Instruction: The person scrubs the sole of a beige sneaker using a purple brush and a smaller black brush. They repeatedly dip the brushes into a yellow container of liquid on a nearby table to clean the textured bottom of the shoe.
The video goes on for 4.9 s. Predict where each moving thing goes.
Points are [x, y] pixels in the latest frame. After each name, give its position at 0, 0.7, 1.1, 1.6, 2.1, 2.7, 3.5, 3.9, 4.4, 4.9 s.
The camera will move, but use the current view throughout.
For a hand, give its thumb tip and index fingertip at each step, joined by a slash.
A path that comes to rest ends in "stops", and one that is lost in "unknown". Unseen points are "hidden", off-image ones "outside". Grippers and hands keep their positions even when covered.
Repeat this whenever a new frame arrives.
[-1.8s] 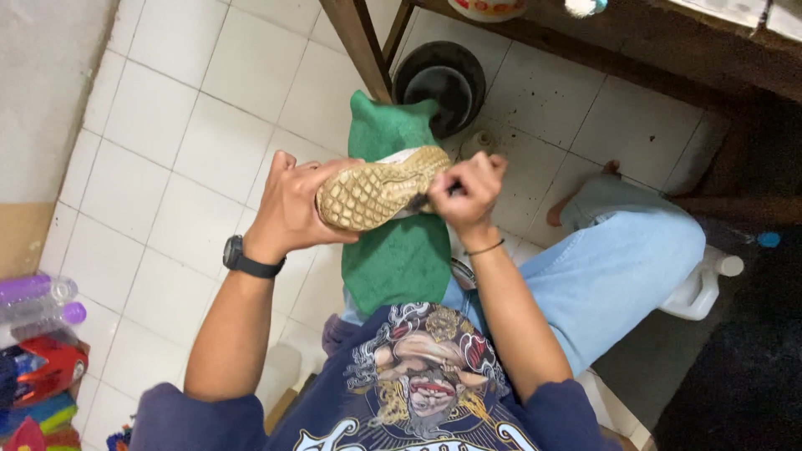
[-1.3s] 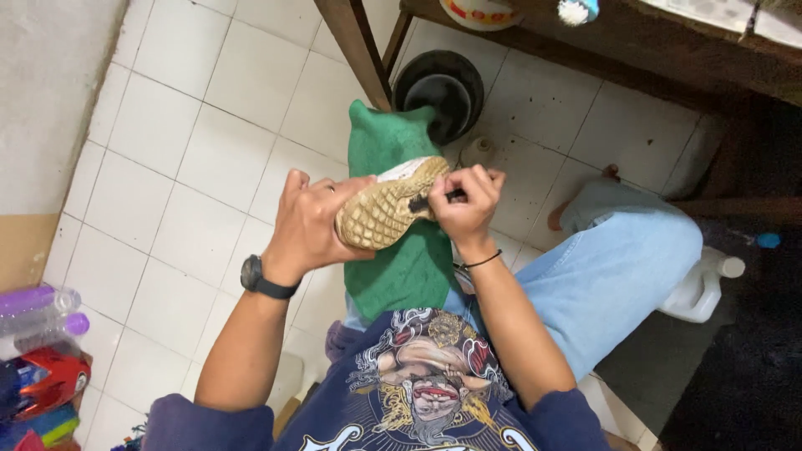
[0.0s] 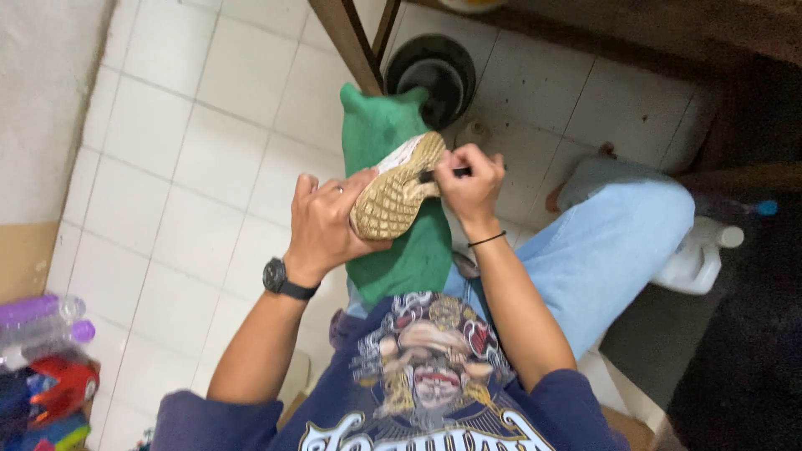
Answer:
sneaker with beige sole: [397, 187] [391, 182] [437, 150] [403, 155] [383, 177] [402, 185] stops
small black brush: [456, 173] [513, 144] outside outside [615, 28] [466, 138] [449, 147] [462, 129] [452, 151] [452, 152]
left hand: [405, 239]/[376, 176] [388, 241]/[363, 165] [423, 220]/[395, 139] [395, 221]/[361, 148] [381, 242]/[347, 176] [395, 235]/[366, 186] [398, 232]/[372, 184] [401, 235]/[376, 184] [404, 236]/[378, 184] [411, 235]/[384, 180]
right hand: [442, 158]/[452, 175] [520, 125]/[528, 140] outside outside unknown

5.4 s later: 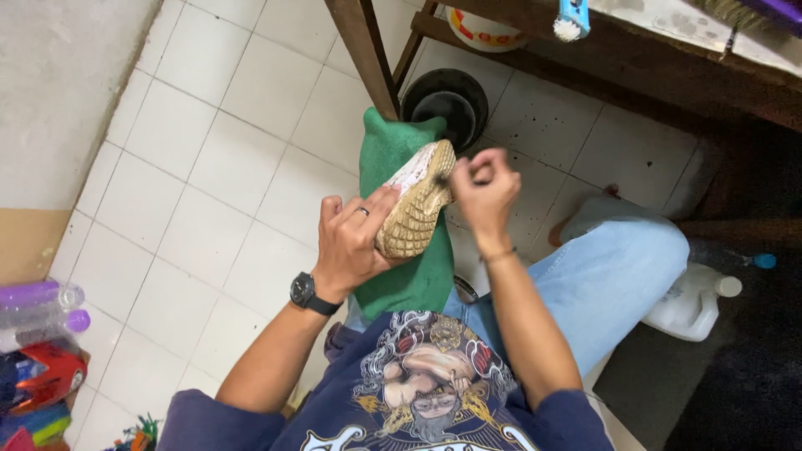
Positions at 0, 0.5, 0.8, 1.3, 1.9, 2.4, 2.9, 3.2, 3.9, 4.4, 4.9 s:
small black brush: [467, 177] [458, 183] [446, 202] [438, 210] [427, 239] [417, 238] [422, 242] [445, 236] [444, 233] [436, 232] [424, 234]
left hand: [426, 252]/[399, 194] [425, 255]/[401, 192] [425, 253]/[404, 193] [422, 253]/[402, 192] [419, 255]/[399, 191] [418, 253]/[404, 189] [409, 242]/[394, 188] [410, 244]/[393, 186] stops
right hand: [459, 169]/[471, 173] [453, 174]/[463, 178] [442, 181]/[454, 186] [439, 194]/[450, 202] [431, 209]/[442, 220] [419, 212]/[429, 218] [423, 218]/[433, 226] [442, 220]/[452, 227] [447, 207]/[457, 212] [436, 207]/[446, 209] [426, 204]/[434, 209]

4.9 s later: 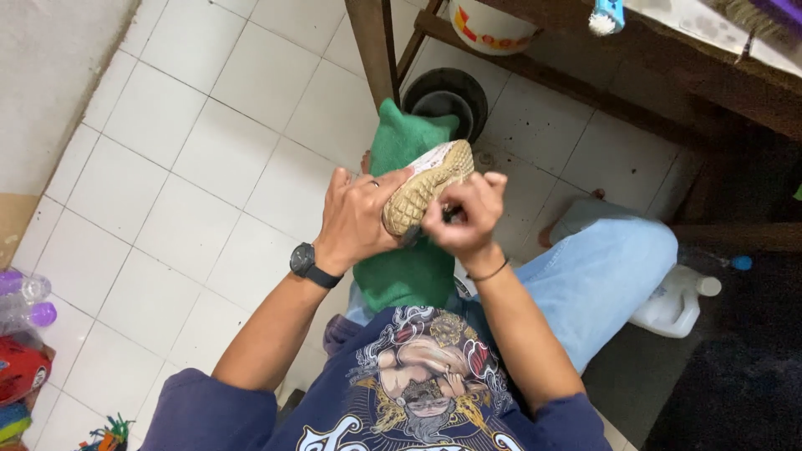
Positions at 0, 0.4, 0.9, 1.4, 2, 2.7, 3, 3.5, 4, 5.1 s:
sneaker with beige sole: [426, 184] [425, 184] [425, 185] [423, 187] [421, 185] [419, 184] [421, 182] [419, 182] [421, 182] [392, 176]
small black brush: [437, 219] [460, 180] [457, 180] [465, 172] [471, 167] [452, 193] [468, 191] [456, 199] [445, 209] [474, 186]
left hand: [425, 233]/[409, 174] [427, 236]/[412, 173] [424, 234]/[410, 171] [423, 240]/[405, 175] [422, 239]/[400, 177] [417, 238]/[397, 175] [419, 236]/[398, 171] [416, 238]/[396, 171] [411, 240]/[396, 171] [369, 230]/[361, 161]
right hand: [441, 189]/[449, 194] [452, 168]/[464, 169] [446, 165]/[459, 168] [456, 162]/[464, 162] [464, 159]/[474, 160] [450, 176]/[460, 178] [455, 178]/[467, 176] [449, 183]/[460, 182] [446, 186]/[457, 188] [469, 177]/[478, 178]

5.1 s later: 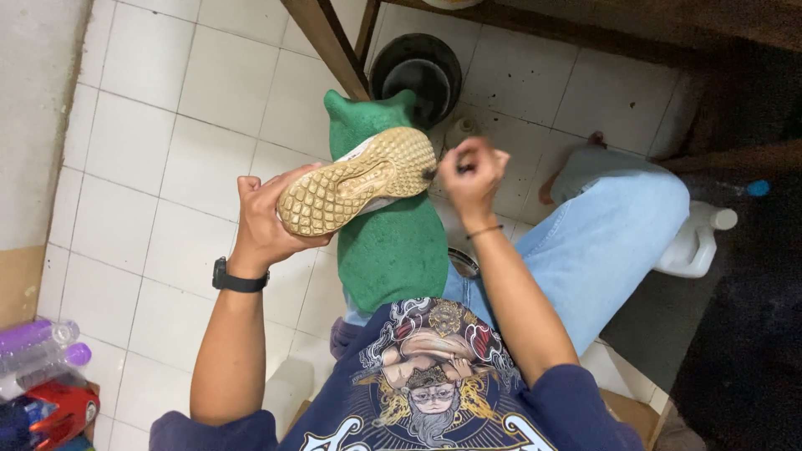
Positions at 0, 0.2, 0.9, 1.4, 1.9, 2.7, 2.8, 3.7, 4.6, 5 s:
sneaker with beige sole: [357, 180] [355, 186] [360, 185] [364, 183] [373, 181] [393, 188] [391, 191] [378, 185] [371, 186] [368, 183]
small black brush: [452, 169] [443, 188] [446, 177] [446, 170] [444, 161] [464, 142] [453, 147] [448, 165] [450, 178] [464, 170]
left hand: [344, 242]/[321, 171] [339, 240]/[318, 174] [340, 236]/[318, 175] [345, 235]/[323, 173] [363, 241]/[337, 172] [380, 232]/[365, 182] [380, 231]/[367, 183] [370, 235]/[349, 176] [360, 244]/[333, 176] [358, 241]/[327, 176]
right hand: [446, 160]/[454, 160] [441, 166]/[451, 166] [450, 152]/[456, 154] [451, 146]/[457, 145] [448, 144]/[460, 143] [452, 132]/[459, 134] [448, 135]/[457, 135] [442, 153]/[448, 148] [455, 152]/[459, 148] [459, 155]/[468, 155]

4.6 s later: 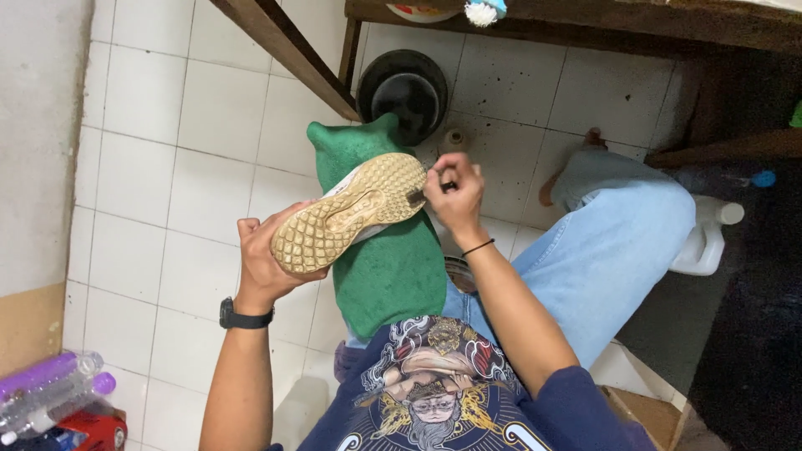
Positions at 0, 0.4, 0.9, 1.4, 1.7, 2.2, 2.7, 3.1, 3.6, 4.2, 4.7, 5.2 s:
sneaker with beige sole: [348, 212] [346, 208] [348, 208] [348, 209] [346, 212] [345, 214] [348, 212] [352, 211] [353, 213] [362, 216] stops
left hand: [342, 271]/[310, 205] [340, 268]/[305, 205] [346, 270]/[311, 205] [344, 271]/[312, 200] [346, 265]/[314, 198] [346, 268]/[315, 197] [351, 266]/[319, 200] [356, 268]/[323, 201] [362, 270]/[328, 206] [374, 267]/[338, 209] stops
right hand: [438, 164]/[442, 160] [442, 168]/[451, 167] [438, 174]/[447, 173] [439, 169]/[446, 167] [433, 170]/[438, 170] [431, 166]/[434, 165] [427, 163]/[431, 162] [418, 168]/[422, 166] [417, 173]/[421, 170] [426, 165]/[428, 166] [416, 177]/[426, 176] [428, 165]/[435, 165]

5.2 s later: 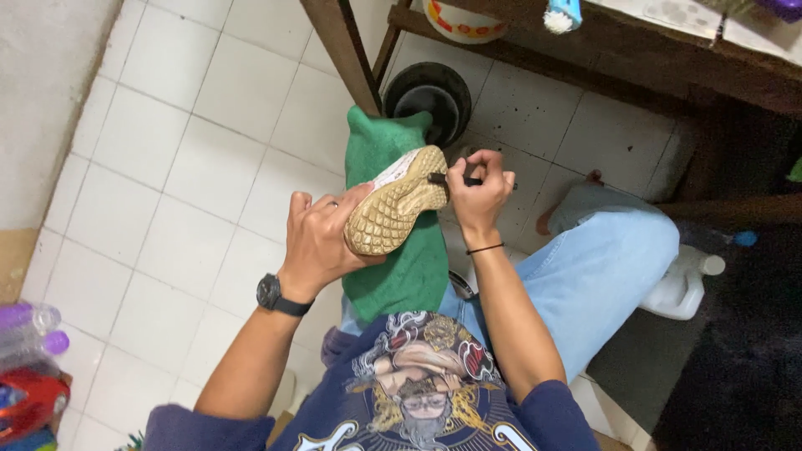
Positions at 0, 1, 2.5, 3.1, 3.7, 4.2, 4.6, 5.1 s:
sneaker with beige sole: [396, 200] [399, 197] [381, 194] [385, 192] [380, 194] stops
small black brush: [461, 180] [459, 171] [445, 179] [462, 157] [447, 175] [448, 188] [460, 185] [462, 181]
left hand: [398, 250]/[370, 189] [402, 251]/[376, 189] [376, 250]/[351, 182] [377, 249]/[349, 182] [369, 249]/[343, 181] [365, 252]/[337, 185] [369, 250]/[340, 183] [369, 249]/[343, 182]
right hand: [455, 165]/[463, 165] [449, 160]/[455, 160] [452, 157]/[458, 154] [447, 147]/[456, 145] [453, 155]/[458, 148] [453, 168]/[457, 162] [456, 172]/[463, 170] [457, 170]/[464, 166]

